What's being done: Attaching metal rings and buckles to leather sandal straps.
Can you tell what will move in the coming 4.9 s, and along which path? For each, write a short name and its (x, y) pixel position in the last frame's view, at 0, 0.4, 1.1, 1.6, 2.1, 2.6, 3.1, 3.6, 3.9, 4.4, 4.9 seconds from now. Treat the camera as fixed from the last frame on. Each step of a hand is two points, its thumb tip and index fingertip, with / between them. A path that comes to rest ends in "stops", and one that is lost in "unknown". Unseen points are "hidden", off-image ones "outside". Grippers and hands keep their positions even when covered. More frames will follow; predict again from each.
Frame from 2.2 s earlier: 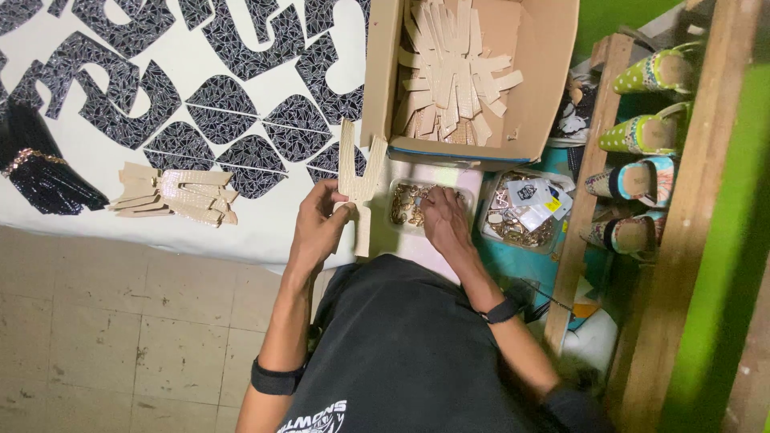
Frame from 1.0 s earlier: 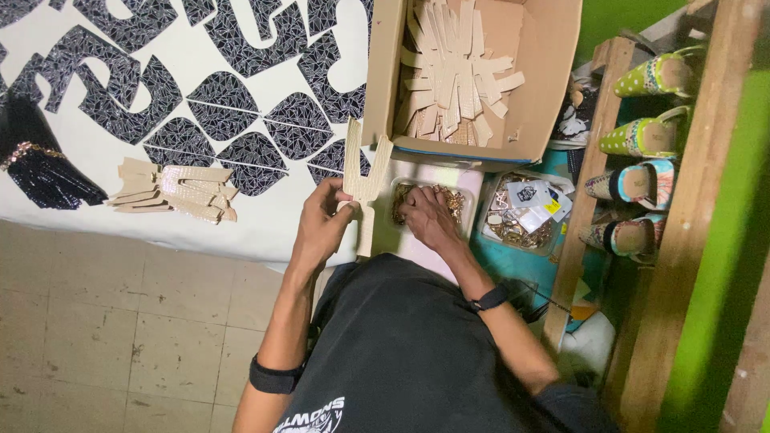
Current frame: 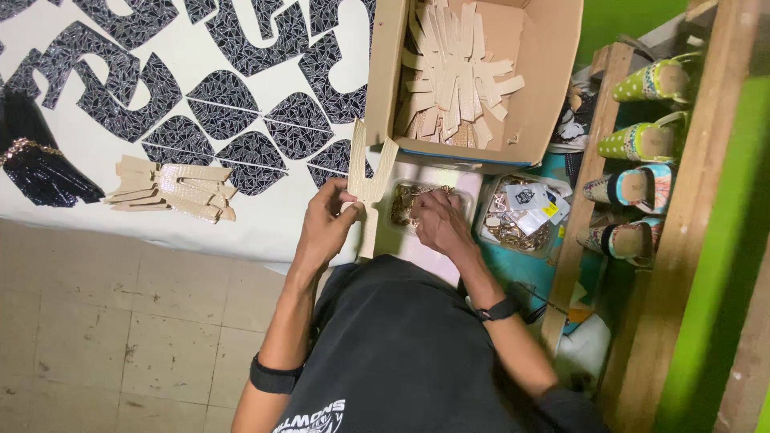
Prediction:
beige H-shaped leather sandal strap: (366, 197) (365, 198) (364, 198) (370, 195) (371, 199) (372, 198) (376, 196) (369, 192) (368, 192) (374, 196) (384, 203)
left hand: (358, 206)/(358, 190) (359, 205)/(359, 189) (358, 205)/(356, 189) (362, 205)/(362, 189) (365, 204)/(365, 188) (366, 204)/(365, 188) (370, 204)/(369, 188) (363, 200)/(361, 185) (363, 199)/(361, 185) (371, 202)/(367, 185) (380, 212)/(376, 192)
right hand: (421, 228)/(414, 222) (420, 227)/(412, 221) (430, 214)/(420, 207) (440, 213)/(433, 207) (450, 205)/(445, 196) (428, 225)/(418, 213) (433, 215)/(420, 199) (408, 201)/(411, 189) (415, 200)/(426, 181) (422, 202)/(424, 194) (439, 206)/(438, 198)

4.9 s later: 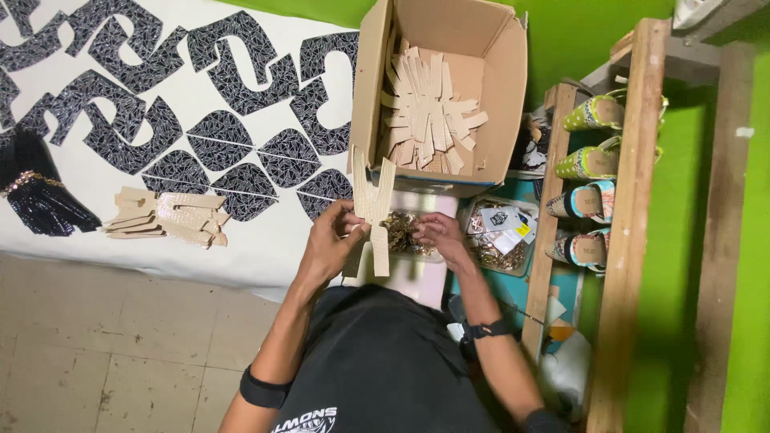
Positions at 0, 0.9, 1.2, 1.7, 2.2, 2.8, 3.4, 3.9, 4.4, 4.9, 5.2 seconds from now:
beige H-shaped leather sandal strap: (369, 220) (353, 243) (337, 260) (338, 272) (331, 275) (332, 271) (327, 281) (324, 280) (325, 277) (335, 275) (329, 275)
gold metal buckle: (413, 229) (381, 254) (358, 264) (357, 272) (346, 276) (351, 276) (345, 278) (336, 283) (336, 279) (342, 277) (333, 279)
left hand: (366, 228)/(362, 210) (343, 257)/(337, 218) (320, 280)/(312, 247) (319, 298)/(323, 285) (313, 293)/(313, 282) (317, 284)/(319, 246) (313, 294)/(320, 264) (318, 298)/(320, 262) (316, 292)/(322, 267) (328, 293)/(332, 261) (322, 287)/(329, 259)
right hand: (421, 228)/(420, 221) (383, 276)/(387, 234) (358, 287)/(361, 254) (352, 298)/(358, 268) (342, 301)/(348, 273) (344, 297)/(359, 263) (339, 299)/(353, 265) (336, 300)/(351, 283) (345, 295)/(351, 281) (340, 303)/(364, 256) (330, 298)/(347, 276)

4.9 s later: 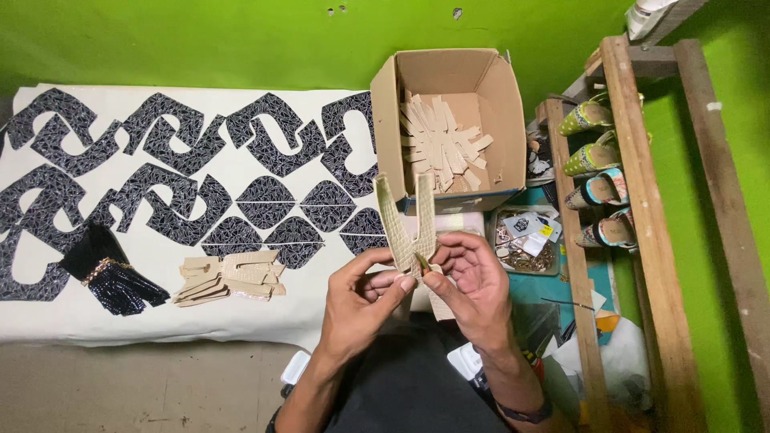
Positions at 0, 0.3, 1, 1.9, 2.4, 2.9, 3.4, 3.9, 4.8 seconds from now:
gold metal buckle: (422, 262) (420, 260) (418, 257) (421, 260) (411, 258) (407, 254) (407, 256) hidden hidden
left hand: (410, 283)/(406, 258) (407, 275)/(406, 253) (403, 271)/(402, 251) (405, 276)/(407, 258) (405, 267)/(405, 252) (409, 269)/(407, 254) (407, 269)/(406, 257) (365, 251)/(392, 242) (406, 279)/(400, 265)
right hand: (427, 282)/(435, 243) (418, 278)/(432, 253) (420, 271)/(428, 253) (422, 275)/(440, 244) (422, 278)/(423, 251) (416, 278)/(420, 258) (411, 279)/(416, 254) (426, 272)/(426, 267) (422, 278)/(417, 249)

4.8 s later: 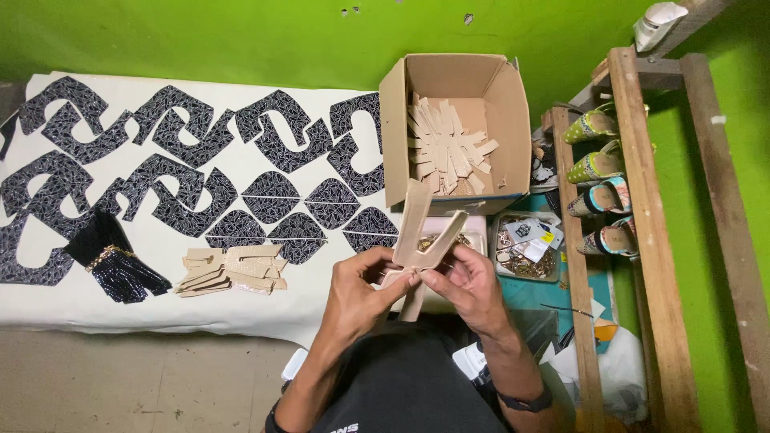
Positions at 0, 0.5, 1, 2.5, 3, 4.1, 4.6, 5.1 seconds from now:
beige H-shaped leather sandal strap: (413, 265) (411, 274) (411, 273) (377, 330) (311, 318) (230, 263) (241, 267) (241, 267)
gold metal buckle: hidden hidden hidden (383, 330) (311, 315) (226, 263) (239, 264) (239, 264)
left hand: (414, 277)/(408, 263) (413, 285)/(405, 277) (408, 281)/(402, 273) (366, 337)/(354, 317) (261, 332)/(255, 324) (195, 278)/(186, 267) (314, 264)/(315, 253) (439, 218)/(436, 212)
right hand: (430, 277)/(425, 248) (423, 281)/(422, 253) (429, 279)/(430, 261) (416, 347)/(408, 313) (341, 302)/(331, 293) (264, 266)/(269, 248) (376, 250)/(378, 239) (476, 180)/(473, 176)

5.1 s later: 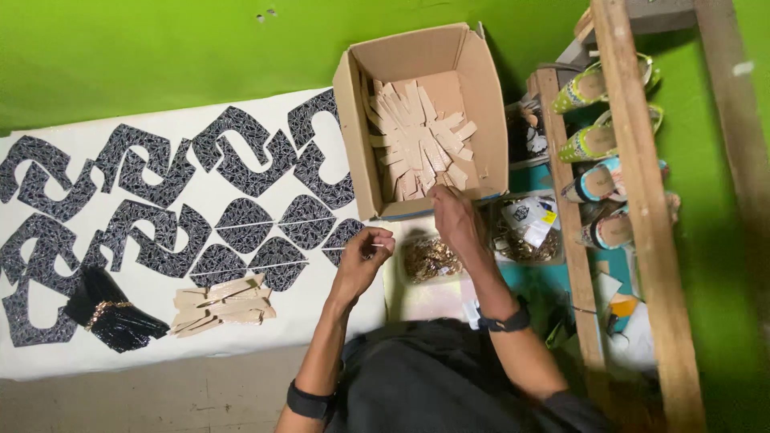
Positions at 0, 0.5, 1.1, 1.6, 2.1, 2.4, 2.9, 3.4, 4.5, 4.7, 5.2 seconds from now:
beige H-shaped leather sandal strap: (423, 138) (423, 138) (444, 152) (374, 228) (376, 255) (382, 257) (384, 257) (383, 259) (385, 258) (385, 258) (400, 261)
left hand: (391, 251)/(390, 241) (404, 217)/(401, 205) (401, 213)/(409, 214) (386, 237)/(384, 229) (382, 266)/(381, 255) (388, 268)/(385, 260) (389, 269)/(385, 261) (388, 269)/(385, 262) (390, 271)/(387, 262) (389, 272)/(386, 261) (401, 275)/(393, 252)
right hand: (433, 198)/(430, 192) (422, 195)/(404, 179) (450, 173)/(441, 166) (448, 288)/(437, 283) (445, 268)/(432, 256) (453, 264)/(445, 243) (442, 281)/(436, 260) (448, 263)/(440, 254) (443, 271)/(433, 261) (446, 272)/(434, 257) (450, 266)/(445, 257)

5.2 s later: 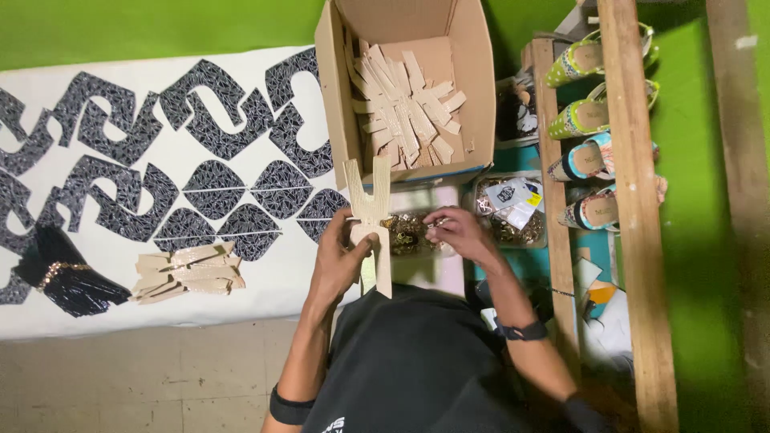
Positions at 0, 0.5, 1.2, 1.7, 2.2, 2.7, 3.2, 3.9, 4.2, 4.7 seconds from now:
beige H-shaped leather sandal strap: (372, 223) (408, 230) (412, 244) (417, 247) (417, 247) (416, 250) (418, 251) (418, 254) (420, 251) (434, 241)
gold metal buckle: (433, 226) (428, 235) (422, 244) (428, 247) (429, 248) (422, 253) (426, 254) (423, 248) (423, 245) (421, 240)
left hand: (373, 238)/(367, 214) (410, 245)/(400, 220) (410, 262)/(403, 234) (410, 262)/(405, 238) (409, 265)/(406, 238) (419, 265)/(409, 241) (410, 261)/(405, 243) (418, 266)/(411, 253) (417, 265)/(406, 250) (380, 236)/(375, 227)
right hand: (433, 231)/(428, 222) (433, 253)/(428, 226) (424, 258)/(427, 231) (426, 256)/(431, 228) (427, 259)/(430, 229) (426, 260)/(429, 238) (433, 259)/(460, 222) (434, 265)/(437, 244) (437, 266)/(438, 239) (438, 263)/(445, 248)

